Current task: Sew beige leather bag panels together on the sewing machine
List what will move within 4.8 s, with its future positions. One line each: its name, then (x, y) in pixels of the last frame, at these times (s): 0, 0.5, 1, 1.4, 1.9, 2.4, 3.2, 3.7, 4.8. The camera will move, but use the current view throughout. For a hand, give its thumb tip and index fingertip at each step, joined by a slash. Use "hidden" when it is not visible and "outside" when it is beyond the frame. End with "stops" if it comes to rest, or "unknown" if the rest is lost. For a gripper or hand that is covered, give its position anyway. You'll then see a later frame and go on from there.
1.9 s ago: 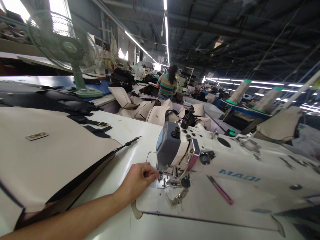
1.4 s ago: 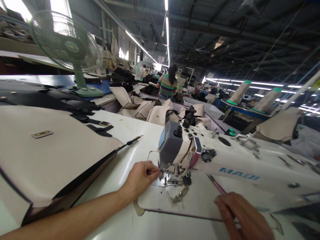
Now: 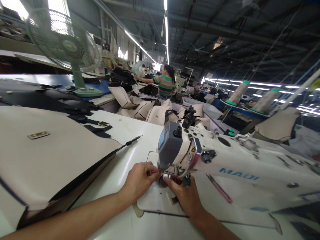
beige leather bag: (45, 159) (45, 159) (45, 159) (45, 159) (45, 159) (45, 159) (36, 134) (61, 164) (99, 179)
right hand: (166, 177)/(169, 184) (179, 183)/(182, 186) (192, 196)/(194, 201) (191, 203)/(191, 206) (191, 208)/(191, 210) (185, 183)/(184, 185) (82, 172)/(90, 176) unknown

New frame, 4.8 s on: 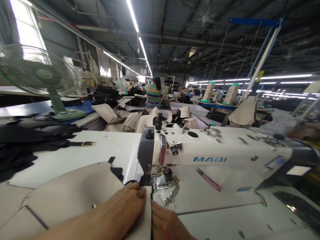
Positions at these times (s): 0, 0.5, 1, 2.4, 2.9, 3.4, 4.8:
beige leather bag: (82, 200) (83, 199) (86, 195) hidden hidden (66, 198) outside
right hand: (148, 217)/(138, 222) (150, 218)/(140, 225) (149, 213)/(142, 219) (176, 167)/(172, 174) (175, 171)/(171, 178) (161, 191)/(163, 191) outside/(162, 225)

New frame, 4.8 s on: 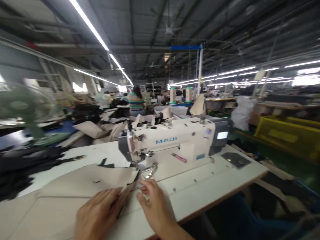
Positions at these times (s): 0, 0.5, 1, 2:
beige leather bag: (75, 197) (86, 170) (84, 180) (84, 185)
left hand: (120, 197)/(122, 192) (127, 198)/(128, 208) (131, 214)/(135, 217) (124, 206)/(123, 206)

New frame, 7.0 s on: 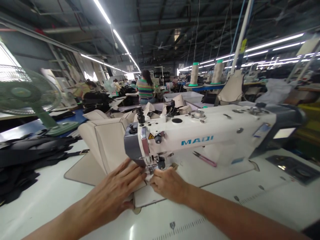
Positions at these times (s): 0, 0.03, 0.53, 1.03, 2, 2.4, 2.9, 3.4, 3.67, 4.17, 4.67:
beige leather bag: (107, 148) (107, 148) (87, 154) (105, 149) (79, 149) (83, 168) (82, 184) (83, 182) (85, 179) (85, 172) (84, 172)
left hand: (140, 209)/(150, 175) (140, 208)/(149, 175) (135, 189)/(142, 184) (130, 196)/(146, 179) unknown
right hand: (152, 183)/(153, 185) (152, 183)/(153, 185) (153, 183)/(155, 188) (155, 184)/(156, 190) (153, 187)/(155, 191) (155, 187)/(156, 192) (152, 191)/(150, 182) (150, 191)/(151, 180) (151, 189)/(151, 179) (150, 186)/(149, 178) (148, 186)/(148, 177)

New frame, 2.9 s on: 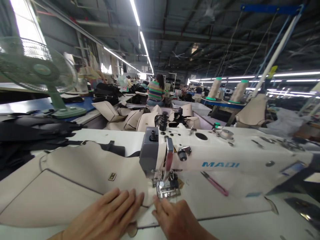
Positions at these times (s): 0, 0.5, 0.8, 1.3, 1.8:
beige leather bag: (80, 183) (82, 180) (84, 177) (86, 169) (85, 168)
left hand: (132, 222)/(143, 201) (136, 214)/(146, 199) (138, 207)/(148, 195) (138, 198)/(148, 190) (137, 196)/(148, 186)
right hand: (154, 210)/(153, 197) (153, 209)/(154, 195) (153, 206)/(154, 193) (154, 204)/(153, 191) (152, 204)/(151, 190)

